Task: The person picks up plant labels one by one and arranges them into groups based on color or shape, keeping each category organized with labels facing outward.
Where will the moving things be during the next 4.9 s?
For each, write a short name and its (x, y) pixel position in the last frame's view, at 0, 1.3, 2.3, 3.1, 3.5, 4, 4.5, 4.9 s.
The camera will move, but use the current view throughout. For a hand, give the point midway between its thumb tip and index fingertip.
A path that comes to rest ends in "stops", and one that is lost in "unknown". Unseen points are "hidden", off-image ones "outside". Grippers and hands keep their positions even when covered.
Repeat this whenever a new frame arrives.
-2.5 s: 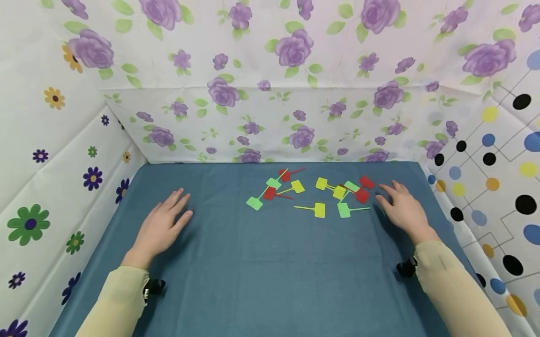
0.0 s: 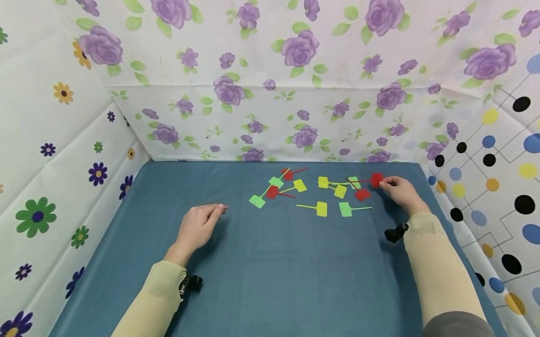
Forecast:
red plastic plant label: (376, 180) (327, 167) (244, 200) (202, 218) (193, 219) (197, 220) (199, 219) (202, 221)
left hand: (224, 206) (201, 207) (186, 212) (181, 213) (180, 213) (184, 214) (187, 218) (189, 218)
right hand: (375, 183) (328, 171) (249, 199) (206, 213) (198, 215) (204, 217) (205, 215) (205, 208)

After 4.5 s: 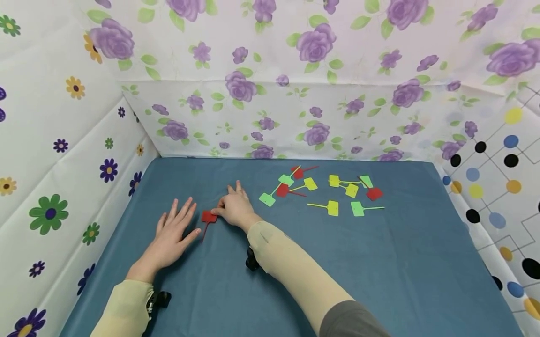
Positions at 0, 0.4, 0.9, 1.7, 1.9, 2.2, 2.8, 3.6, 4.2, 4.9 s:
left hand: (197, 216) (200, 216) (202, 218) (205, 224) stops
right hand: (215, 213) (215, 206) (222, 206) (256, 212) (275, 212) (294, 211) (316, 210) (346, 204) (372, 196) (374, 193)

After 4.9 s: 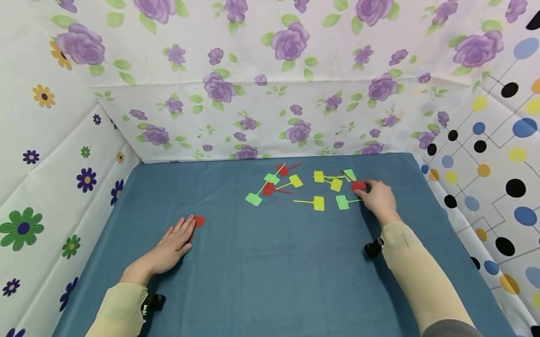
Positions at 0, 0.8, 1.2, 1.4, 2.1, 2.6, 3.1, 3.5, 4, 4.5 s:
red plastic plant label: (358, 186) (360, 186) (361, 187) (362, 187) (362, 185) (362, 182) (362, 177) (355, 176) (355, 173) (326, 177)
right hand: (357, 186) (358, 188) (359, 188) (358, 189) (357, 191) (360, 186) (361, 182) (356, 181) (357, 177) (331, 179)

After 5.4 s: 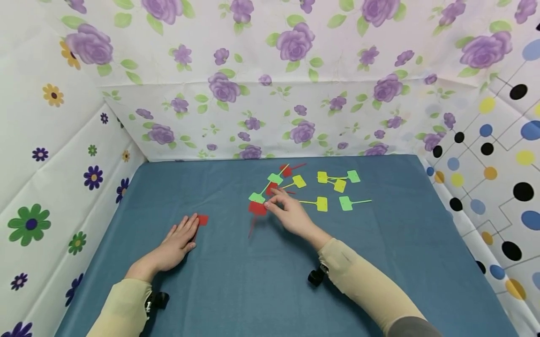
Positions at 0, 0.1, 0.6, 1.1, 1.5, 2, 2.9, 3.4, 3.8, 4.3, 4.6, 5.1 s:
red plastic plant label: (257, 209) (251, 211) (229, 220) (216, 221) stops
right hand: (263, 205) (257, 208) (233, 215) (220, 215) (220, 217) (221, 216) (221, 215) (221, 216) (221, 216) (218, 209) stops

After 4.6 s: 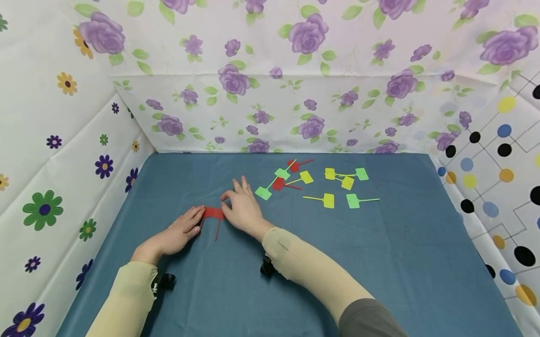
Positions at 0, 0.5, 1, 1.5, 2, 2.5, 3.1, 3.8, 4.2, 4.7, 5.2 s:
right hand: (221, 201) (222, 201) (224, 202) (240, 199) (261, 197) (261, 197) (260, 198) (263, 200) (274, 197) (277, 183) (274, 181)

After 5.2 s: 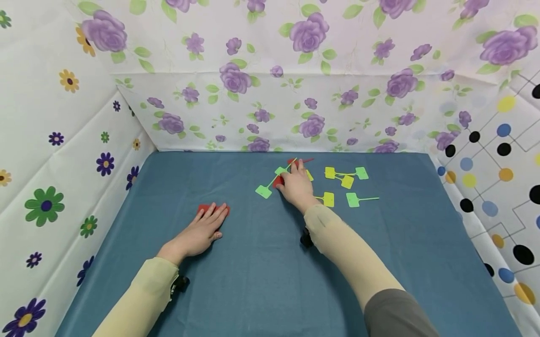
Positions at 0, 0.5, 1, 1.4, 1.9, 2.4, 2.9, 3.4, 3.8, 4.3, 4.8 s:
red plastic plant label: (278, 183) (278, 182) (278, 182) (281, 182) (285, 184) (290, 184) (284, 193) (253, 205) (238, 206) (239, 213) (238, 213)
right hand: (275, 180) (276, 180) (276, 181) (279, 182) (284, 186) (289, 189) (283, 196) (256, 201) (242, 205) (243, 213) (245, 212)

